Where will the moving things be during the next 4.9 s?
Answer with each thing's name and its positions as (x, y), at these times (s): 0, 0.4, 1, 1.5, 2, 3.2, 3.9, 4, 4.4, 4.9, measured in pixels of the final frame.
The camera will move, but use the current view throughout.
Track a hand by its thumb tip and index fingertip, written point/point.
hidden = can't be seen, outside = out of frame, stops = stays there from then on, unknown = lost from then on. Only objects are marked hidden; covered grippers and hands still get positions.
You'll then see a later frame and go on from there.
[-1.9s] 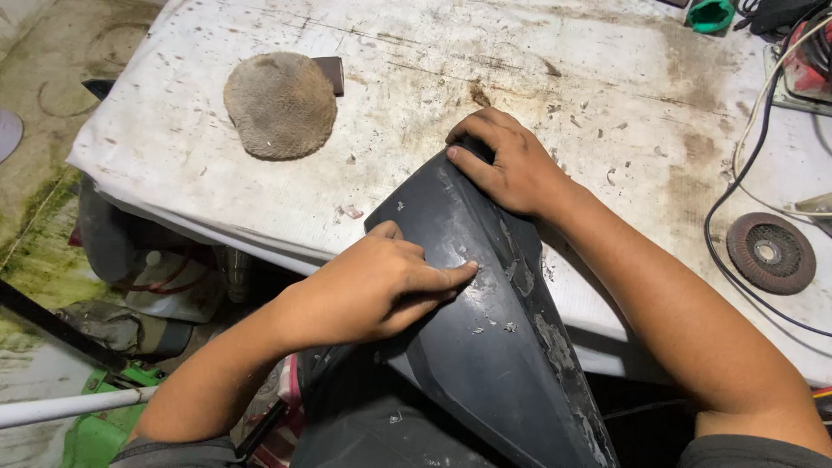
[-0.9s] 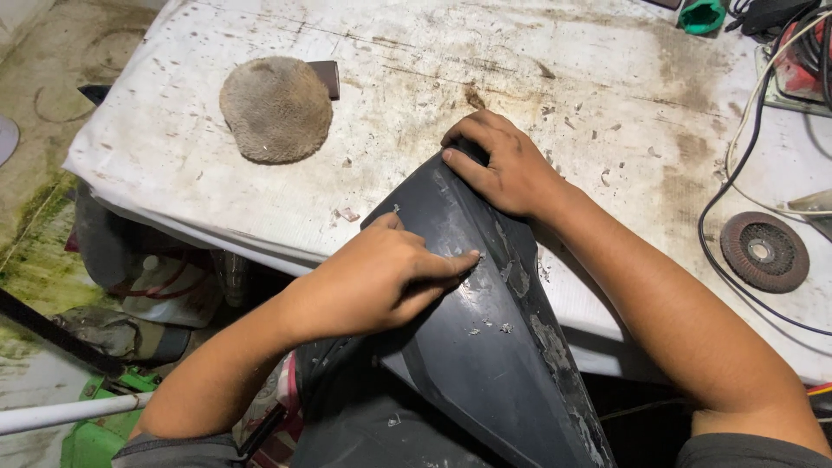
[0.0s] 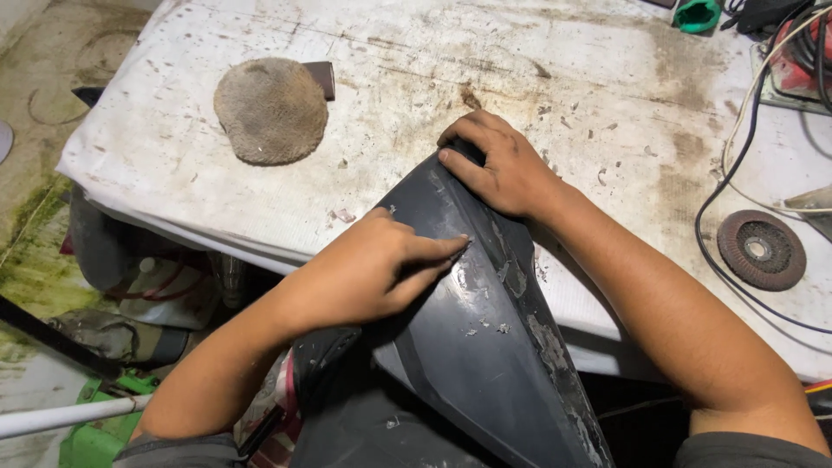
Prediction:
small metal cutter blade: (462, 248) (473, 250) (471, 258) (469, 264) hidden (481, 264) (481, 261) (471, 249) (468, 247) (462, 243)
left hand: (448, 266)/(470, 248) (453, 270)/(481, 252) (448, 304)/(491, 283) (450, 286)/(478, 267) (437, 280)/(476, 256) (448, 293)/(483, 268) (445, 284)/(485, 260) (445, 269)/(477, 247) (455, 266)/(479, 246) (423, 237)/(449, 219)

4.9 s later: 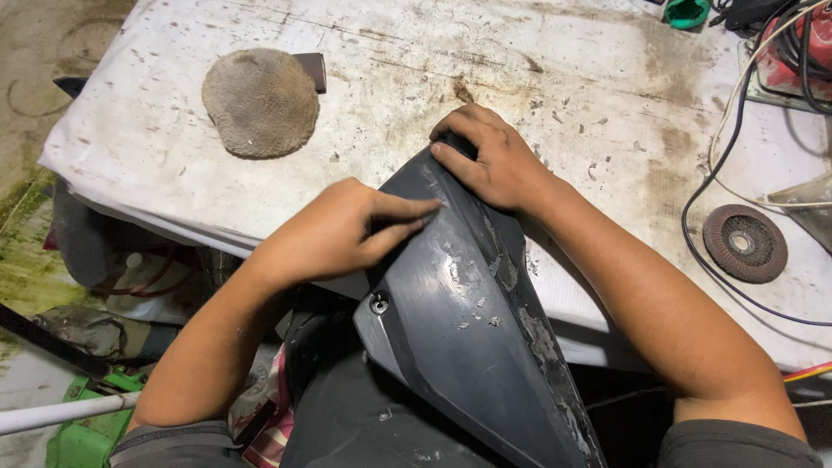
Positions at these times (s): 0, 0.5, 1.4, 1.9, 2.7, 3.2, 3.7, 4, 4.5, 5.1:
small metal cutter blade: (455, 236) (448, 232) (448, 232) (448, 232) (454, 260) (419, 174) (428, 180) (431, 180) (424, 182) (418, 182)
left hand: (416, 230)/(441, 212) (426, 253)/(452, 236) (420, 259)/(453, 237) (419, 253)/(448, 234) (426, 289)/(458, 269) (407, 197)/(410, 138) (417, 208)/(384, 122) (421, 211)/(392, 129) (410, 205)/(389, 128) (399, 195)/(422, 186)
right hand: (435, 148)/(437, 137) (435, 148)/(436, 136) (433, 149)/(438, 137) (435, 147)/(439, 136) (437, 148)/(439, 137) (456, 132)/(440, 133) (419, 204)/(415, 195) (430, 194)/(423, 190) (485, 112)/(467, 124) (435, 183)/(431, 176)

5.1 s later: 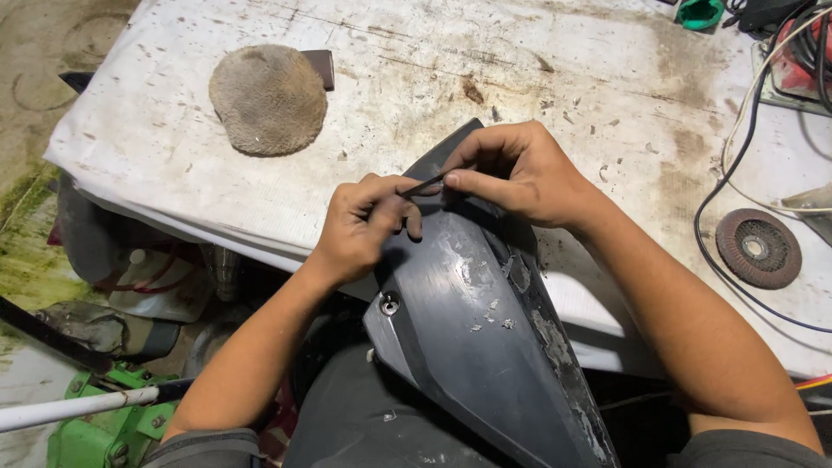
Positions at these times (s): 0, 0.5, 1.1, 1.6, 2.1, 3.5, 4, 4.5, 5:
dark gray plastic fairing panel: (482, 320) (482, 320) (482, 320) (482, 320) (482, 320) (451, 205) (454, 210) stops
small metal cutter blade: (426, 183) (437, 178) (441, 183) (446, 171) (437, 170) hidden hidden (519, 181) (480, 152)
left hand: (407, 197)/(430, 187) (413, 188)/(433, 204) (422, 190)/(436, 206) (427, 195)/(442, 201) (428, 186)/(434, 185) (445, 34)/(458, 21) (474, 44)/(485, 37) (462, 85)/(473, 38) (463, 100)/(473, 55)
right hand: (444, 184)/(440, 178) (456, 175)/(447, 180) (459, 181)/(455, 185) (487, 124)/(481, 138) (451, 174)/(447, 171) (586, 175)/(576, 179) (517, 198)/(517, 208) (518, 184)/(522, 178) (496, 166)/(476, 143)

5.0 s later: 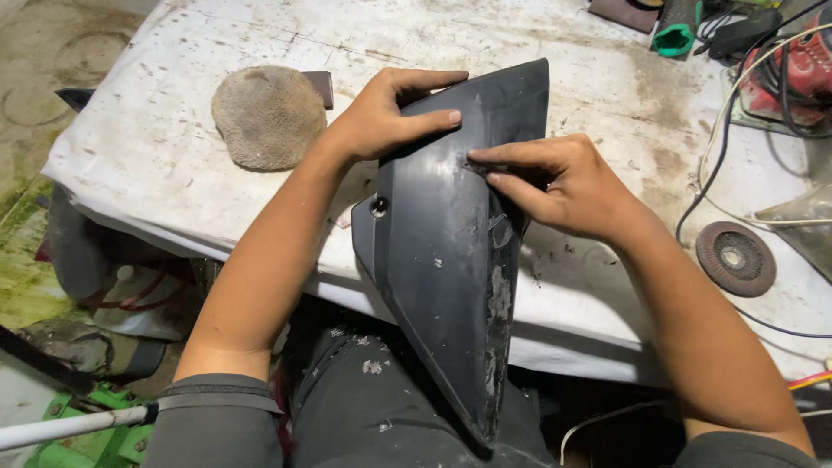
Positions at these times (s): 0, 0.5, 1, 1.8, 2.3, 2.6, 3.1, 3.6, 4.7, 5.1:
dark gray plastic fairing panel: (452, 224) (453, 245) (446, 250) (443, 254) stops
small metal cutter blade: (476, 166) (478, 171) (481, 166) (480, 179) (477, 195) (476, 207) (479, 165) (477, 161) (480, 198) (476, 162)
left hand: (459, 118)/(468, 77) (455, 113)/(466, 102) (464, 117)/(471, 110) (466, 115)/(475, 118) (463, 113)/(474, 116) (462, 112)/(473, 116) (461, 113)/(468, 117) (462, 112)/(470, 116) (464, 109)/(472, 119) (464, 111)/(470, 123)
right hand: (491, 179)/(473, 158) (492, 178)/(470, 160) (498, 172)/(475, 158) (497, 187)/(475, 172) (495, 200)/(472, 188) (496, 213)/(472, 199) (496, 169)/(475, 153) (492, 169)/(473, 151) (498, 204)/(474, 190) (491, 169)/(470, 154)

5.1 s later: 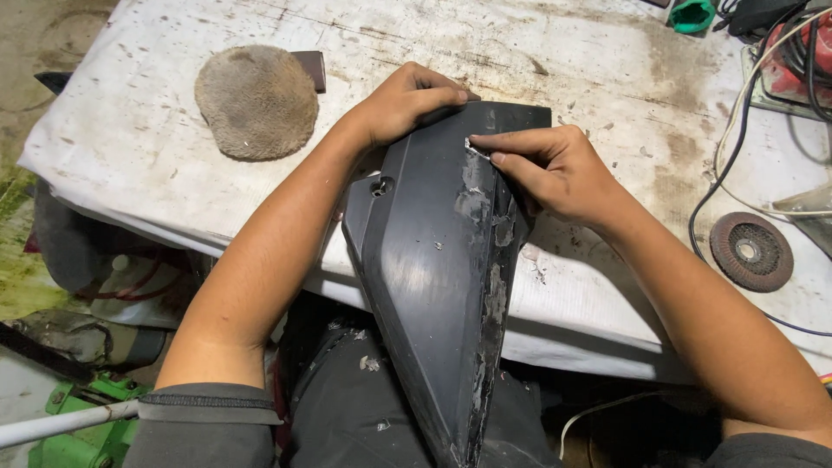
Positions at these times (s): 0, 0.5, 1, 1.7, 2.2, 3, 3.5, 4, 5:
small metal cutter blade: (478, 151) (479, 168) (482, 142) (476, 170) (482, 142) (479, 152) stops
right hand: (495, 158)/(473, 142) (500, 179)/(472, 161) (497, 147)/(474, 135) (496, 179)/(468, 160) (500, 147)/(476, 135) (498, 160)/(472, 144) (497, 160)/(473, 144) (497, 154)/(471, 143) (494, 153)/(473, 139)

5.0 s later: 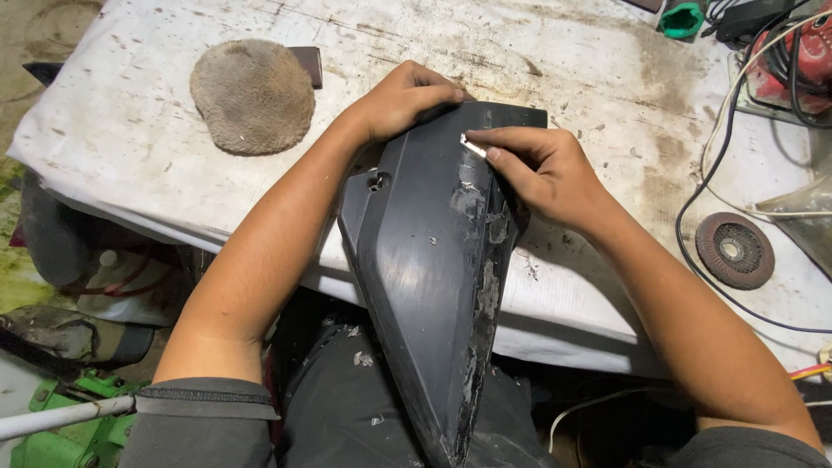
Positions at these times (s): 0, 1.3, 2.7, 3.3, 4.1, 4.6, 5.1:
small metal cutter blade: (474, 148) (478, 153) (475, 150) (478, 149) (470, 166) (467, 190) (472, 138)
right hand: (490, 151)/(469, 138) (495, 166)/(472, 147) (495, 158)/(470, 145) (497, 152)/(473, 137) (492, 172)/(465, 160) (490, 194)/(462, 182) (488, 142)/(467, 131)

